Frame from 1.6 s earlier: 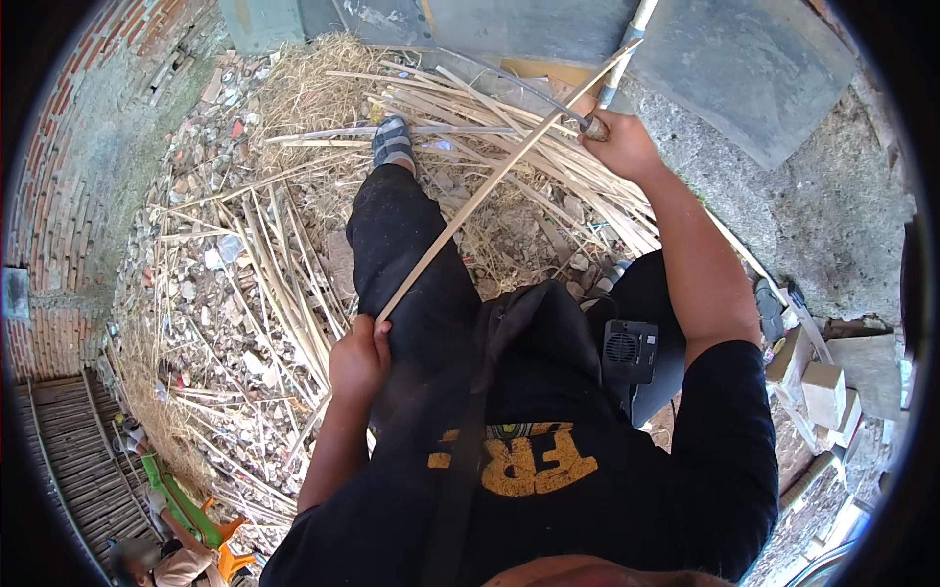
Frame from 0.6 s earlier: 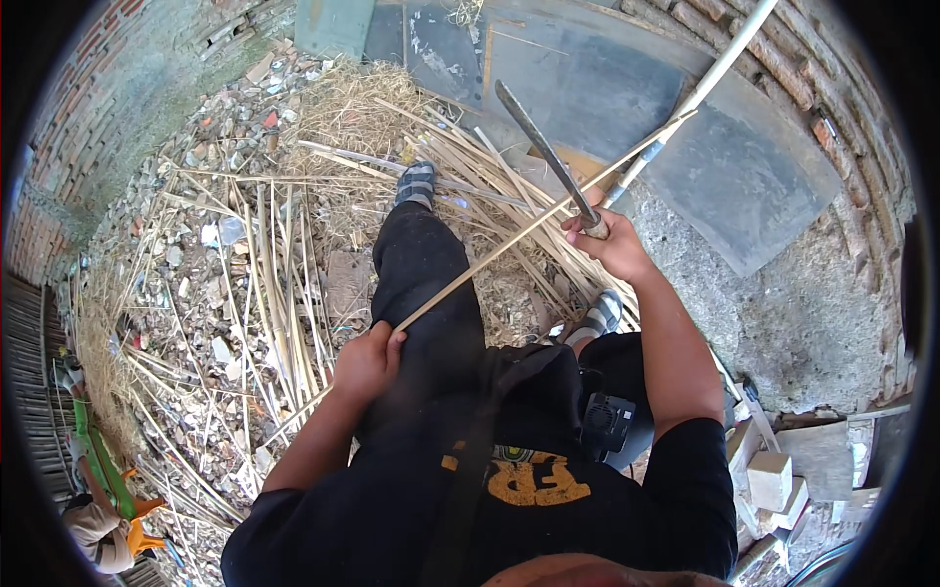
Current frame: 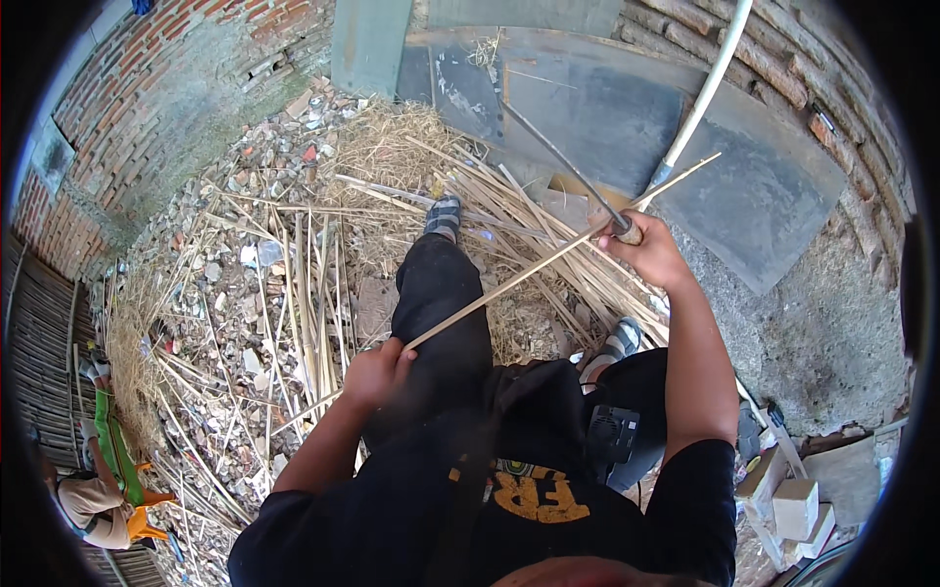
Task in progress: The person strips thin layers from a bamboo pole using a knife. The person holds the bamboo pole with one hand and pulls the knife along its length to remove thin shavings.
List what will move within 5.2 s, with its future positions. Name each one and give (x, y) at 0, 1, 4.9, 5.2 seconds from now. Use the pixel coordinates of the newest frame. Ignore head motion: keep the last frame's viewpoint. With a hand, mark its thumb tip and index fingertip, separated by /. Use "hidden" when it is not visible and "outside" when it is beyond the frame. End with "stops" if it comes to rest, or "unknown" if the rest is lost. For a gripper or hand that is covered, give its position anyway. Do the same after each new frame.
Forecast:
long thin bamboo strip: (477, 304) (491, 293) (494, 300) (500, 296)
long knife with wooden handle: (573, 169) (593, 170) (582, 196) (579, 196)
left hand: (411, 354)/(397, 354) (364, 310)/(344, 302) unknown
right hand: (601, 244)/(608, 236) (607, 249)/(608, 239) (605, 263)/(607, 253) (603, 263)/(604, 253)

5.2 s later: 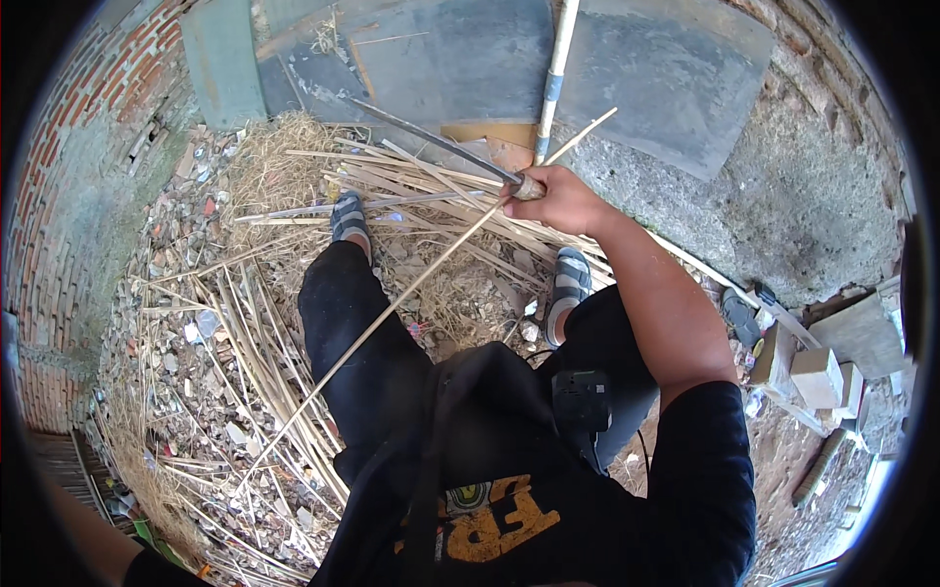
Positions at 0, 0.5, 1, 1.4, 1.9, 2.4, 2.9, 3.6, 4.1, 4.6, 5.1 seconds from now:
long thin bamboo strip: (408, 291) (408, 286) (407, 292) (402, 290) (401, 280) (398, 287) (396, 285) (398, 288) (394, 281) (387, 280) (384, 288)
long knife with wooden handle: (455, 148) (450, 149) (460, 146) (444, 150) (439, 200) (424, 222) (484, 110) (440, 174) (462, 146) (442, 171) (421, 203)
right hand: (508, 212)/(507, 199) (503, 211)/(504, 196) (514, 208)/(514, 194) (503, 208)/(505, 188) (502, 213)/(506, 177) (502, 233)/(504, 206) (539, 168)/(545, 157) (528, 201)/(522, 178) (528, 188)/(534, 173) (521, 203)/(519, 180) (514, 214)/(510, 198)

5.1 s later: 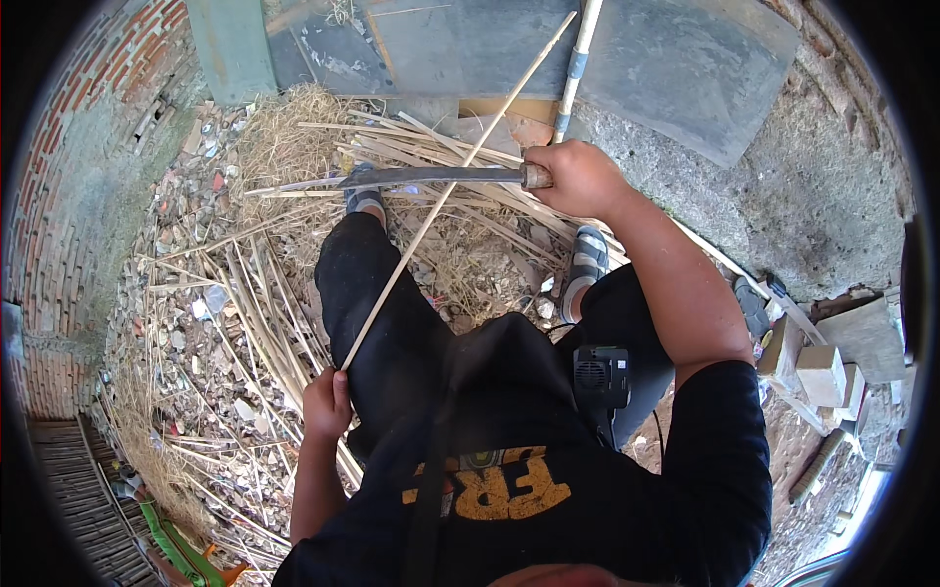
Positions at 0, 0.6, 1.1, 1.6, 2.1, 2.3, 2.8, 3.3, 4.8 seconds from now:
long thin bamboo strip: (404, 261) (405, 263) (414, 268) (404, 291) (409, 302) (416, 294) (419, 278) (417, 271) (421, 267)
long knife with wooden handle: (446, 175) (428, 191) (433, 200) (421, 218) (446, 207) (447, 195) (454, 158) (442, 177) (449, 178)
left hand: (341, 370)/(338, 386) (350, 377)/(342, 390) (353, 375)/(342, 390) (356, 378)/(346, 392) (361, 388)/(355, 400) (354, 382)/(350, 390) (350, 374)/(343, 384) stops
right hand: (542, 190)/(538, 173) (519, 209)/(517, 194) (530, 205)/(523, 189) (509, 227)/(513, 209) (526, 215)/(532, 197) (533, 209)/(535, 188) (541, 190)/(537, 171) (541, 193)/(534, 173) (551, 190)/(543, 175)

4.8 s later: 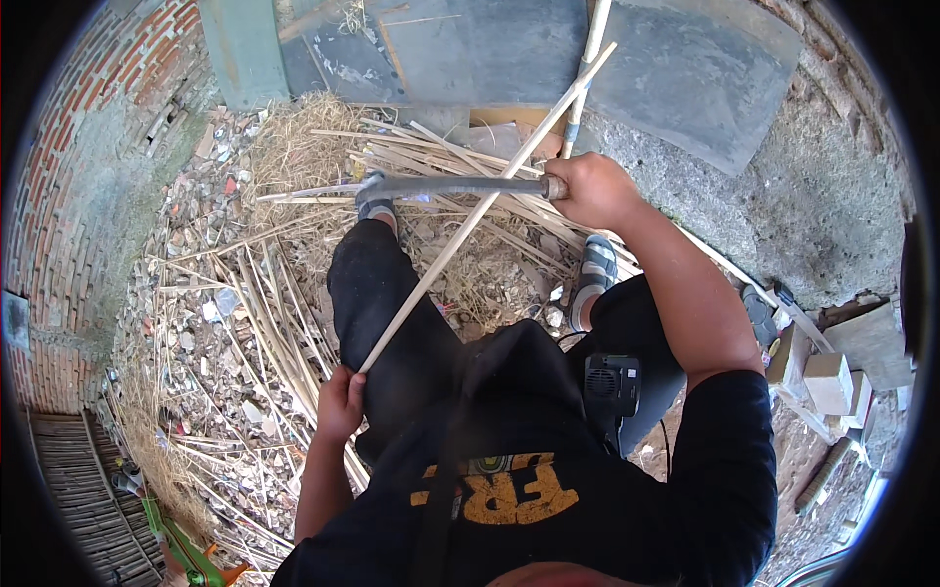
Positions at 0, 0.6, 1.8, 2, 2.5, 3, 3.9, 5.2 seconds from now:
long thin bamboo strip: (433, 273) (432, 268) (431, 278) (427, 280) (415, 305) (422, 297) (416, 294) (422, 275)
long knife with wooden handle: (463, 185) (516, 135) (586, 63) (588, 66) (589, 53) (574, 69) (477, 190) (471, 162)
right hand: (563, 199)/(555, 183) (570, 169)/(574, 160) (595, 140)/(614, 146) (598, 144)/(616, 149) (600, 141)/(618, 147) (596, 149)/(614, 154) (559, 204)/(562, 188) (541, 199)/(536, 182)

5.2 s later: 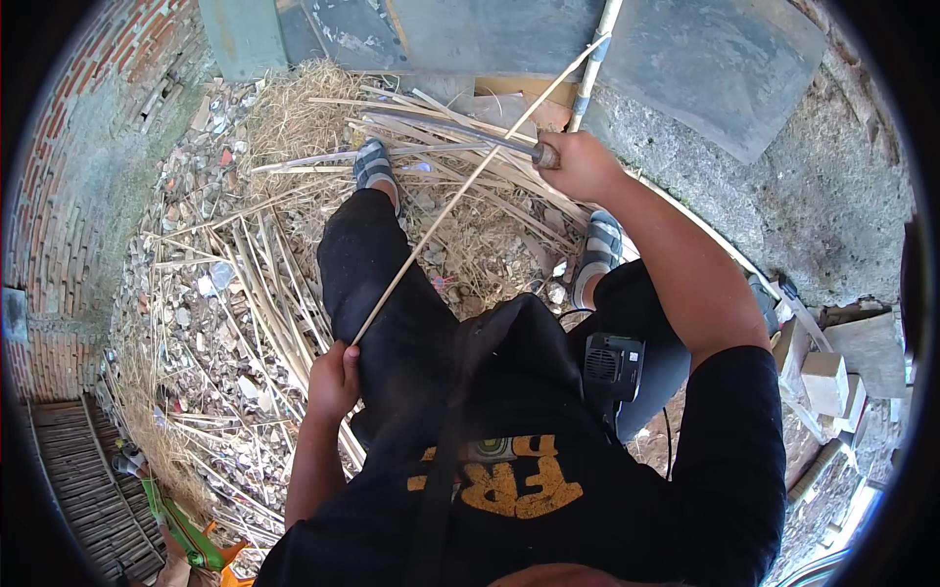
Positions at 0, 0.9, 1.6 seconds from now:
long knife with wooden handle: (470, 132) (477, 146) (458, 149)
right hand: (543, 172)/(538, 154) (564, 168)/(558, 153) (558, 162)/(552, 141)

